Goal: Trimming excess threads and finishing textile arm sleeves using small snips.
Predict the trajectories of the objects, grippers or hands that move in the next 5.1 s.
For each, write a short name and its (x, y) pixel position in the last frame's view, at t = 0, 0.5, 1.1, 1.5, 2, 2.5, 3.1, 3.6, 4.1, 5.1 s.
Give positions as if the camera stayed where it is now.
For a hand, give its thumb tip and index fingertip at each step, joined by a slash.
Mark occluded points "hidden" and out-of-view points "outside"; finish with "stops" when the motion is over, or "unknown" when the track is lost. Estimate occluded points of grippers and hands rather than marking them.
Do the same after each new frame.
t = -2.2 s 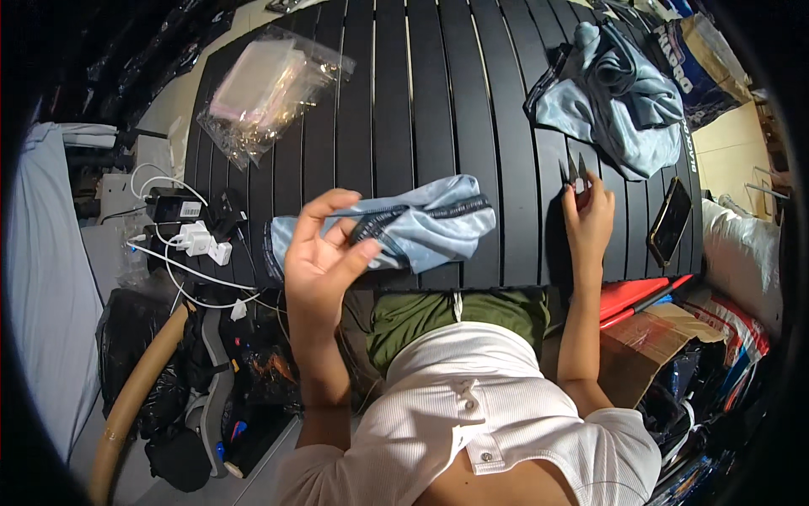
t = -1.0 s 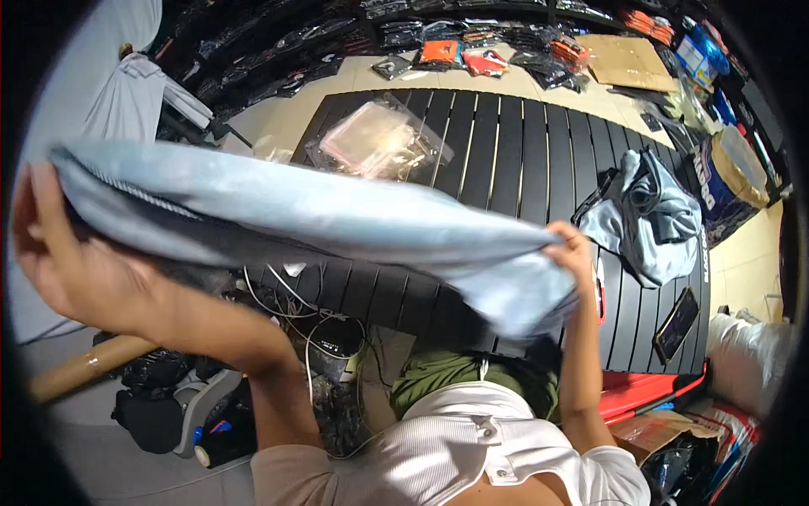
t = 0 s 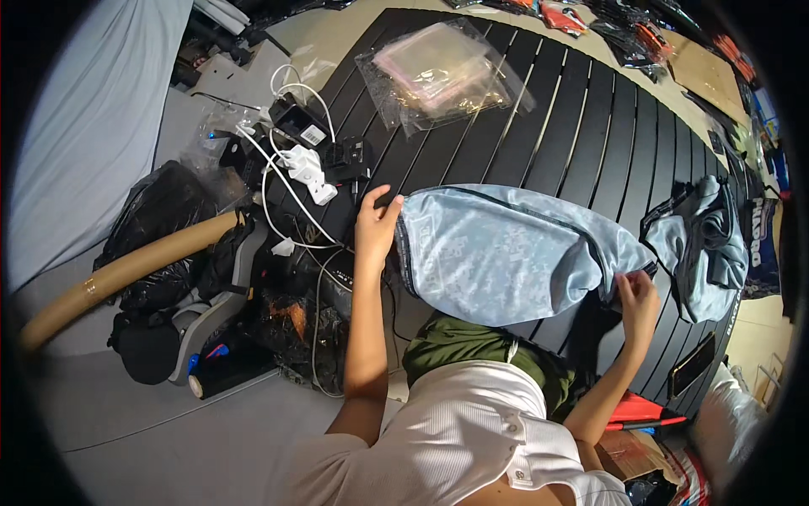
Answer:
camouflage arm sleeve with pale blue inside: (512, 250) (492, 247) (497, 249) (506, 244) (509, 243) (504, 246) (499, 249) (506, 249) (531, 273) (499, 270)
left hand: (397, 201)/(386, 192) (382, 199)/(375, 175) (421, 226)/(420, 216) (434, 228)/(432, 221) (448, 222)/(443, 215) (353, 200)/(354, 198) (380, 196)/(366, 199) (345, 182)/(349, 172) (285, 210)/(277, 182) (309, 222)/(295, 201)
right hand: (625, 272)/(627, 285) (602, 282)/(617, 285) (544, 263)/(541, 244) (463, 278)/(460, 244) (463, 277)/(460, 243) unknown

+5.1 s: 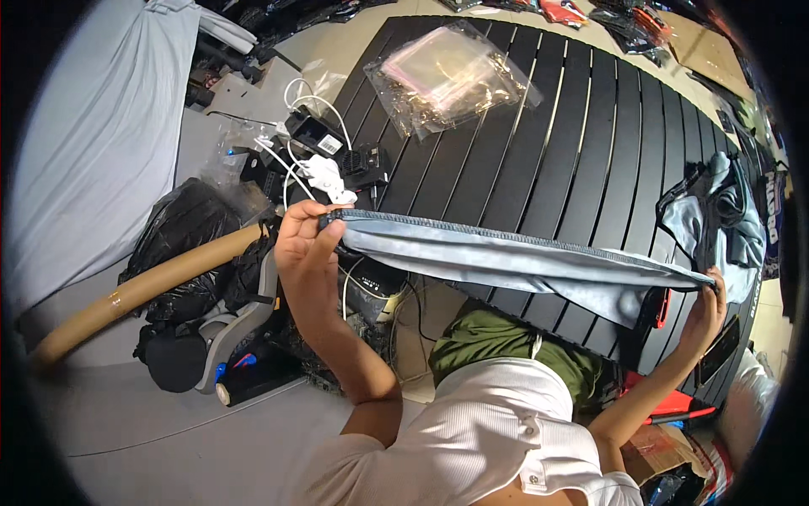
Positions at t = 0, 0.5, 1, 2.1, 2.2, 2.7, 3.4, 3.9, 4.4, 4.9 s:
camouflage arm sleeve with pale blue inside: (518, 262) (523, 266) (522, 264) (550, 273) (551, 280) (561, 248) (553, 249) (543, 245) (521, 235) (569, 254)
red-handled thread snips: (662, 305) (662, 305) (662, 305) (662, 305) (662, 305) (662, 305) (662, 305) (662, 305) (662, 305) (666, 280)
left hand: (332, 222)/(317, 203) (343, 235)/(326, 215) (347, 221)/(343, 203) (328, 235)/(322, 245) (327, 237)/(320, 249) (294, 206)/(286, 203) (347, 197)/(343, 185) (602, 314)/(611, 277) (585, 303)/(588, 289) (565, 276)/(561, 261)
right hand: (708, 289)/(710, 277) (714, 287)/(712, 281) (717, 293)/(715, 285) (734, 330)/(730, 336) (734, 334)/(731, 339) (686, 302)/(686, 316) (633, 293)/(636, 293) (618, 308)/(608, 279) (608, 293)/(610, 281) (664, 283)/(681, 292)

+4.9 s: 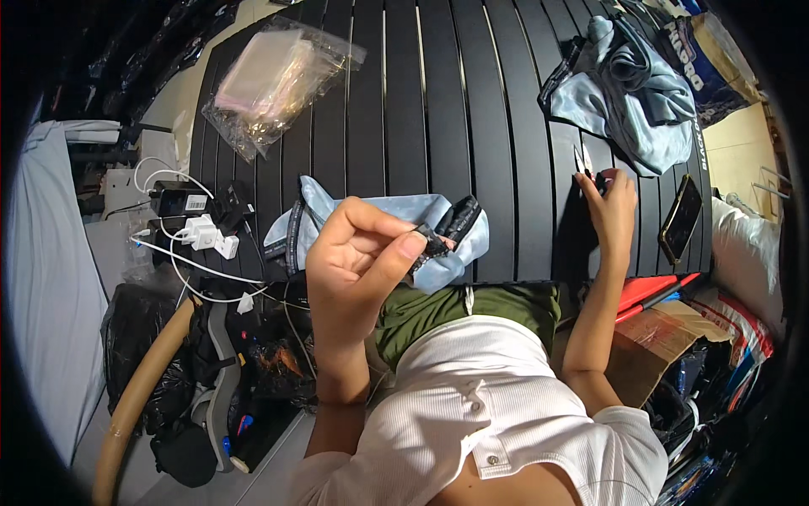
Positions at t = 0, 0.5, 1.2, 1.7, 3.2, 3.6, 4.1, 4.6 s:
camouflage arm sleeve with pale blue inside: (404, 218) (341, 218) (361, 213) (361, 215) (391, 216) stops
red-handled thread snips: (587, 172) (603, 170) (503, 256) (507, 254) (469, 255) (500, 237) (470, 261) (470, 259)
left hand: (415, 244)/(400, 230) (419, 249)/(411, 214) (415, 238)/(415, 213) (435, 261)/(443, 225) (426, 265)/(427, 222) (417, 260)/(397, 190) (420, 267)/(372, 171) (422, 268)/(374, 178)
right hand: (585, 176)/(609, 177) (596, 167)/(599, 168) (470, 259)/(487, 248) (467, 256)/(487, 242) (446, 278)/(489, 257) (471, 263)/(512, 248) (451, 283)/(493, 262) (448, 286)/(490, 267)

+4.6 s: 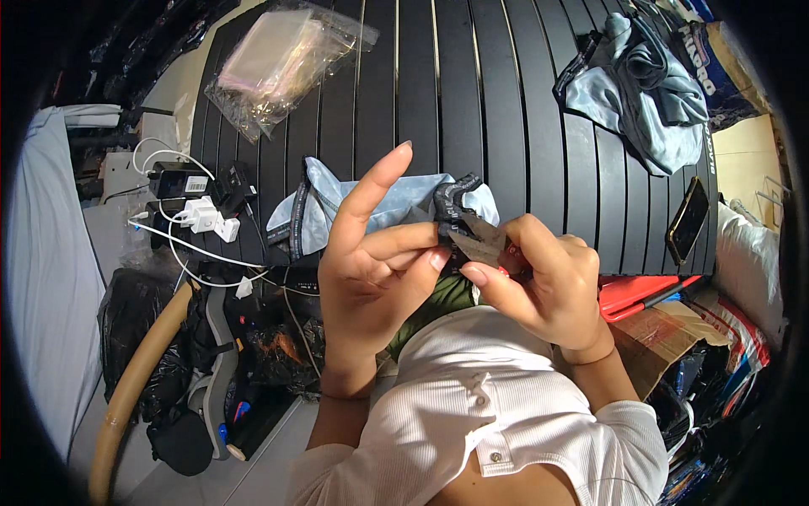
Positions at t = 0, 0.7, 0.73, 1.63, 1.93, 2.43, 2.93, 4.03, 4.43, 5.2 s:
camouflage arm sleeve with pale blue inside: (404, 200) (404, 204) (405, 202) (404, 203) (405, 203) (404, 205) (396, 203) (390, 230) (363, 221) (440, 154)
red-handled thread snips: (496, 248) (494, 249) (495, 247) (514, 247) (508, 249) (498, 256) (551, 221) (567, 150) (583, 176) (583, 176)
left hand: (437, 256)/(388, 159) (439, 256)/(391, 167) (438, 256)/(393, 168) (435, 259)/(441, 217) (439, 258)/(448, 223) (434, 263)/(442, 216) (426, 253)/(427, 190) (325, 233)/(310, 191) (519, 298)/(535, 290) (538, 401)/(584, 408)
right hand: (464, 276)/(507, 257) (470, 271)/(516, 259) (471, 271)/(517, 259) (487, 267)/(533, 253) (481, 268)/(523, 256) (471, 276)/(519, 258) (522, 225)/(559, 231) (564, 149)/(575, 136) (451, 275)/(440, 266) (356, 0)/(348, 13)

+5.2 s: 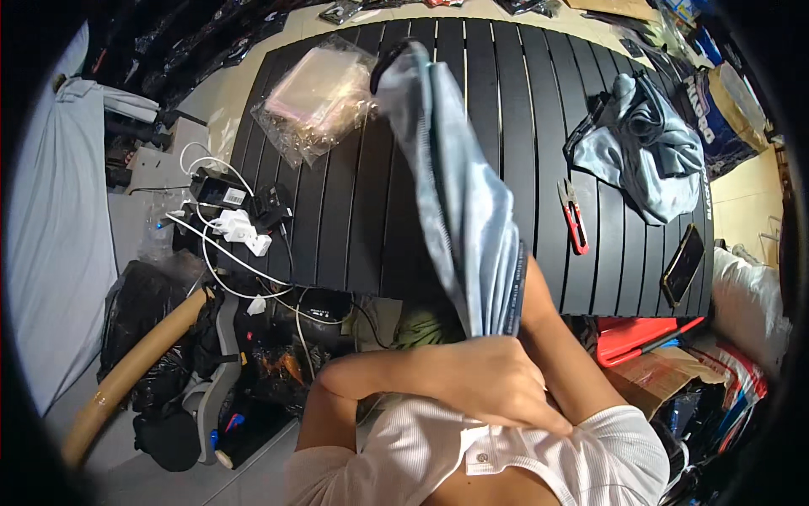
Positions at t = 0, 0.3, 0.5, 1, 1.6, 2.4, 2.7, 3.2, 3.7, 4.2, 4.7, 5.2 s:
camouflage arm sleeve with pale blue inside: (461, 202) (434, 226) (440, 201) (440, 238) (462, 205) (472, 229) (471, 229) (492, 160) (494, 190) (493, 195) (493, 195) (500, 195)
red-handled thread snips: (574, 219) (574, 219) (574, 219) (574, 219) (574, 219) (574, 219) (574, 219) (574, 219) (574, 219) (583, 228) (620, 243) (541, 226)
left hand: (530, 415)/(572, 421) (392, 190)/(365, 201) (277, 189)/(278, 210) (221, 216)/(240, 234) (384, 249)/(346, 200) (329, 249)/(335, 213) (346, 180)/(356, 186) (238, 184)/(271, 160) (344, 230)/(366, 200) (409, 241)/(413, 236) (415, 255)/(421, 229) (428, 255)/(441, 232)
right hand: (400, 58)/(393, 69) (432, 208)/(414, 204) (594, 199)/(562, 175) (628, 154)/(619, 127) (580, 180)/(577, 176) (609, 183)/(599, 169) (588, 160)/(581, 153) (695, 158)/(691, 138) (641, 161)/(645, 140) (576, 232)/(598, 226) (638, 263)/(643, 262) (570, 244)/(562, 221)

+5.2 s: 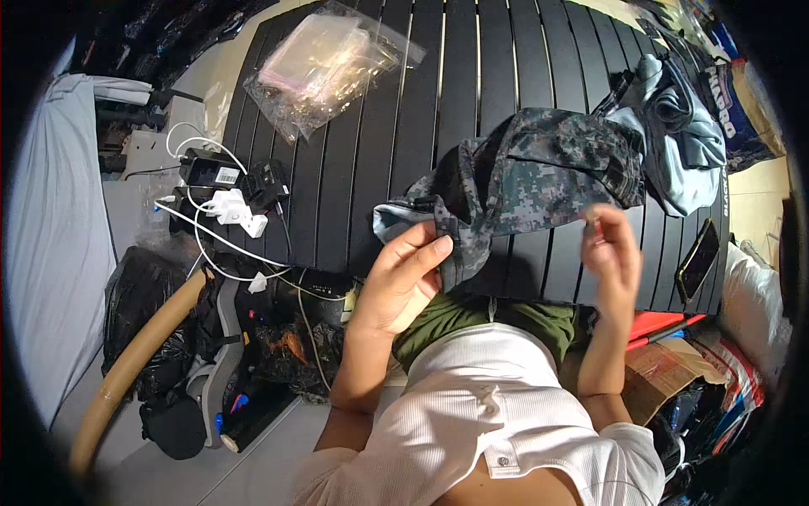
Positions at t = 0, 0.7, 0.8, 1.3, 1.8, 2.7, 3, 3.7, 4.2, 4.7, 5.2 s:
red-handled thread snips: (594, 234) (505, 265) (506, 267) (533, 252) (502, 264) (518, 252) (513, 253) (522, 252) (528, 256) (530, 255) (535, 251)
left hand: (443, 241)/(457, 215) (469, 258)/(473, 228) (468, 259)/(472, 228) (470, 261)/(471, 230) (468, 262)/(474, 236) (457, 273)/(450, 209) (457, 270)/(458, 211) (446, 263)/(442, 205) (452, 269)/(467, 236) (456, 269)/(469, 230) (456, 262)/(471, 235)
right hand: (599, 238)/(588, 209) (496, 282)/(515, 259) (497, 283)/(515, 259) (517, 267)/(528, 247) (490, 283)/(513, 259) (523, 270)/(528, 222) (516, 274)/(518, 225) (519, 271)/(524, 225) (529, 274)/(535, 227) (529, 275)/(535, 228) (533, 268)/(540, 223)

